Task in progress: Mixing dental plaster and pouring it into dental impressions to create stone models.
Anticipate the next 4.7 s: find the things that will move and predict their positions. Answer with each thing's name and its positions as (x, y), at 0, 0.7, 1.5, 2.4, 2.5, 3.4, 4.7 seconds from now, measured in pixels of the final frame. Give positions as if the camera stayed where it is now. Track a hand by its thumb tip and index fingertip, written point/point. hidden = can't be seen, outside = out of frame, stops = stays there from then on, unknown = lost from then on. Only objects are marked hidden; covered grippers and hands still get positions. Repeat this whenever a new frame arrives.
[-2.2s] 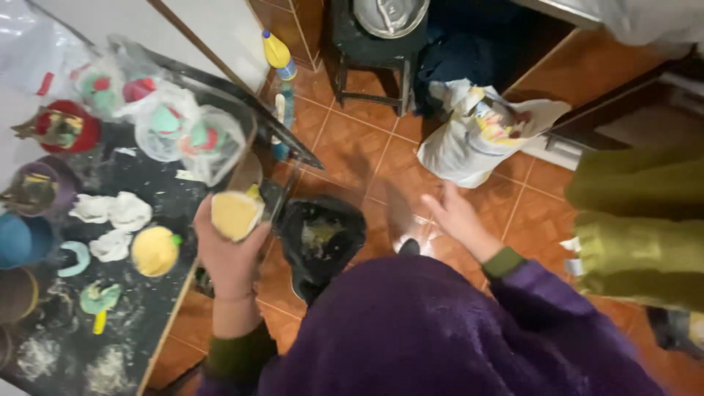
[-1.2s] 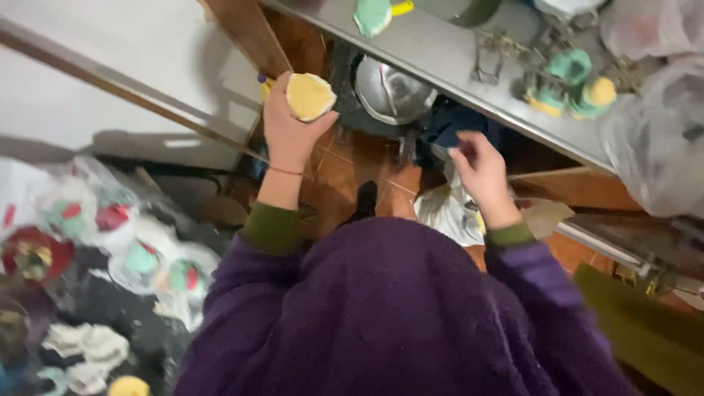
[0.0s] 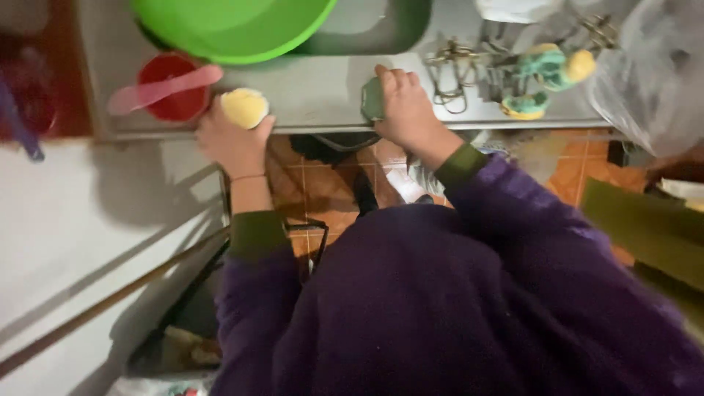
green dental impression tray with yellow handle: (375, 99) (416, 85) (429, 112) hidden hidden hidden hidden
left hand: (274, 121)/(228, 100) (268, 137)/(209, 115) (342, 272)/(288, 275) outside outside outside outside
right hand: (381, 125)/(381, 65) (404, 112)/(427, 58) (426, 166)/(418, 141) (431, 334)/(415, 331) (425, 366)/(412, 366) outside outside

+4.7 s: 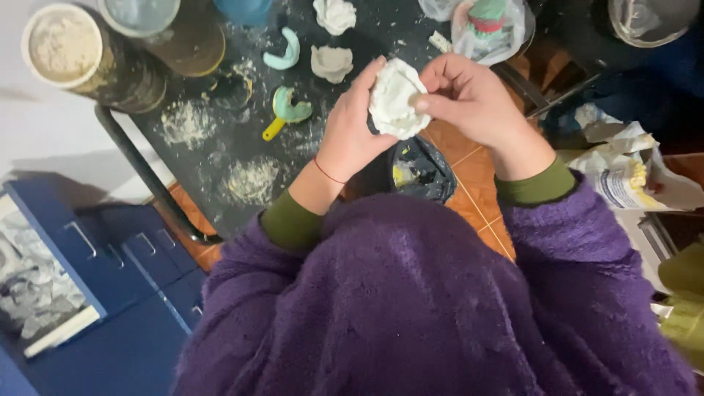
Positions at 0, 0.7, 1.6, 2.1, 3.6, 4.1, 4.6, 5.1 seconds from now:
white dental impression mold: (398, 99) (334, 120) (341, 111) (373, 98) (322, 116) (351, 118) (342, 119) (365, 109)
green-handled spatula: hidden (422, 94) (416, 111) (428, 115) (410, 113) (418, 118) (418, 112) (417, 122)
left hand: (403, 130)/(377, 61) (355, 142)/(318, 109) (359, 130)/(327, 101) (392, 125)/(347, 74) (341, 138)/(298, 99) (371, 136)/(337, 105) (362, 136)/(322, 102) (385, 135)/(341, 87)
right hand: (423, 102)/(423, 86) (425, 89)/(426, 81) (451, 107)/(435, 109) (447, 116)/(453, 104) (409, 117)/(407, 105) (418, 121)/(418, 113) (449, 110)/(437, 115) (432, 134)/(437, 121)

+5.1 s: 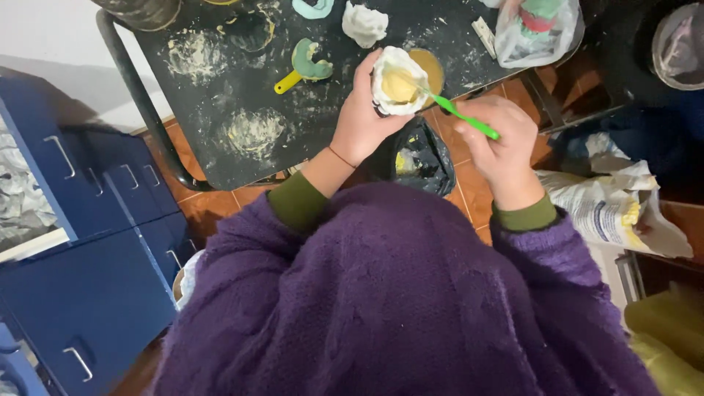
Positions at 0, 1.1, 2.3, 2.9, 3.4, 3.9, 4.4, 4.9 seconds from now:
white dental impression mold: (399, 81) (353, 87) (406, 101) (406, 98) stops
green-handled spatula: (451, 108) (440, 91) (448, 81) stops
left hand: (412, 115)/(378, 52) (369, 114)/(331, 60) (414, 124)/(391, 68) (412, 125)/(391, 67) stops
right hand: (464, 123)/(472, 111) (438, 92)/(444, 83) (455, 76)/(459, 74) stops

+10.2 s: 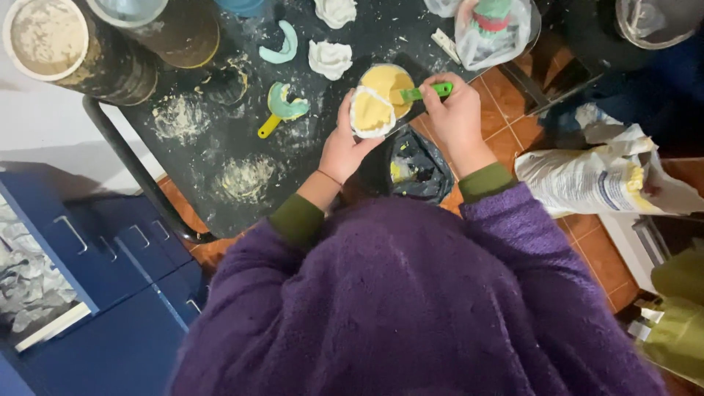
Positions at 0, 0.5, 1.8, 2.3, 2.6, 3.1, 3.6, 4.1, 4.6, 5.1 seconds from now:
white dental impression mold: (372, 112) (348, 104) (375, 105) (374, 108) (335, 98) (347, 106) (343, 111) (329, 115) (342, 111) (317, 124)
green-handled spatula: (419, 93) (422, 106) (425, 124) (416, 122) (425, 101) (407, 125) (408, 129) (398, 136) (398, 134) (377, 131)
mixing cup of yellow plaster: (388, 86) (388, 86) (388, 86) (388, 86) (388, 86) (388, 86) (392, 104) (378, 115) (390, 111) (367, 118)
left hand: (380, 139)/(349, 91) (365, 128)/(332, 82) (387, 137)/(351, 81) (384, 139)/(353, 86) (356, 125)/(319, 80) (361, 127)/(332, 94) (354, 133)/(329, 102) (341, 134)/(320, 109) (350, 129)/(333, 108) (330, 141)/(309, 117)
right hand: (423, 90)/(428, 89) (419, 110)/(420, 97) (430, 142)/(434, 126) (427, 138)/(430, 122) (436, 103)/(435, 91) (412, 131)/(410, 123) (427, 128)/(418, 125) (410, 138)/(402, 133) (397, 144)/(395, 130) (387, 151)/(384, 135)

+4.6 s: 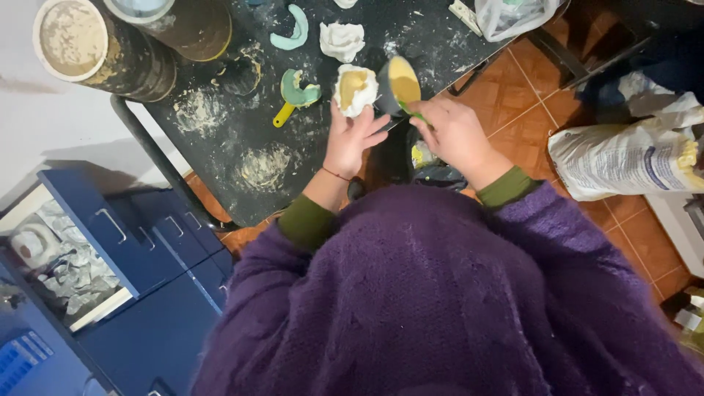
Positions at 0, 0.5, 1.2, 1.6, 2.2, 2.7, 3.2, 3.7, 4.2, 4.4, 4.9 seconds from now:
white dental impression mold: (355, 90) (330, 106) (350, 81) (349, 82) (381, 77) (388, 77) (387, 77) (384, 83) (315, 81) (325, 89) (378, 101)
green-handled spatula: (414, 111) (390, 109) (409, 103) (419, 107) (441, 84) (435, 99) (440, 93) (451, 89) (416, 102) (429, 86) (418, 83)
mixing cup of yellow plaster: (398, 86) (375, 95) (389, 77) stops
left hand: (364, 109)/(346, 88) (344, 123)/(322, 99) (362, 96)/(342, 78) (360, 97)/(344, 81) (393, 102)/(346, 52) (405, 110)/(362, 54) (402, 113)/(361, 55) (398, 114)/(358, 57) (342, 107)/(295, 66) (346, 115)/(302, 73) (389, 124)/(357, 80)
right hand: (412, 122)/(410, 107) (402, 130)/(398, 114) (415, 106)/(415, 97) (446, 104)/(434, 103) (465, 92)/(465, 75) (442, 117)/(446, 100) (463, 109)/(464, 92) (461, 102)/(461, 87) (417, 102)/(419, 89) (420, 94)/(423, 83) (415, 84)/(420, 75)

